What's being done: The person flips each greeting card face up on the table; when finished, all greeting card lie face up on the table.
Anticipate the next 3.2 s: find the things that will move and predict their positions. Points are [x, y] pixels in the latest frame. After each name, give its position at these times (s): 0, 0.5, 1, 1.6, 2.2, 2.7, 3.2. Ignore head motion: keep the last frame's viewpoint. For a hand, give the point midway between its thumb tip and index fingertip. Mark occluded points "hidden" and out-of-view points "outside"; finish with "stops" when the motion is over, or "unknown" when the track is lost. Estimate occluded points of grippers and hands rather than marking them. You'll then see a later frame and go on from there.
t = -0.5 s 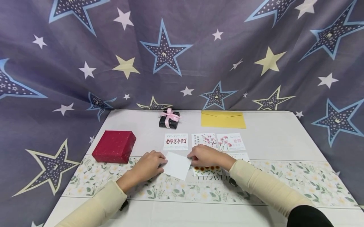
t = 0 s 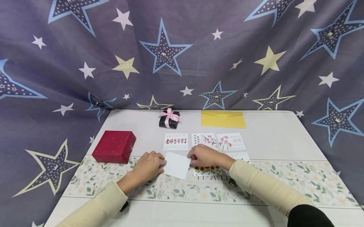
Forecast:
white greeting card with red calligraphy: [176, 166] [176, 166] [176, 166] [174, 163] [173, 154] [173, 162] [174, 164]
left hand: [162, 165] [162, 165] [162, 166] [160, 161] [157, 156] [158, 160] [159, 162]
right hand: [188, 162] [184, 158] [186, 161] [183, 156] [179, 151] [179, 163] [179, 168]

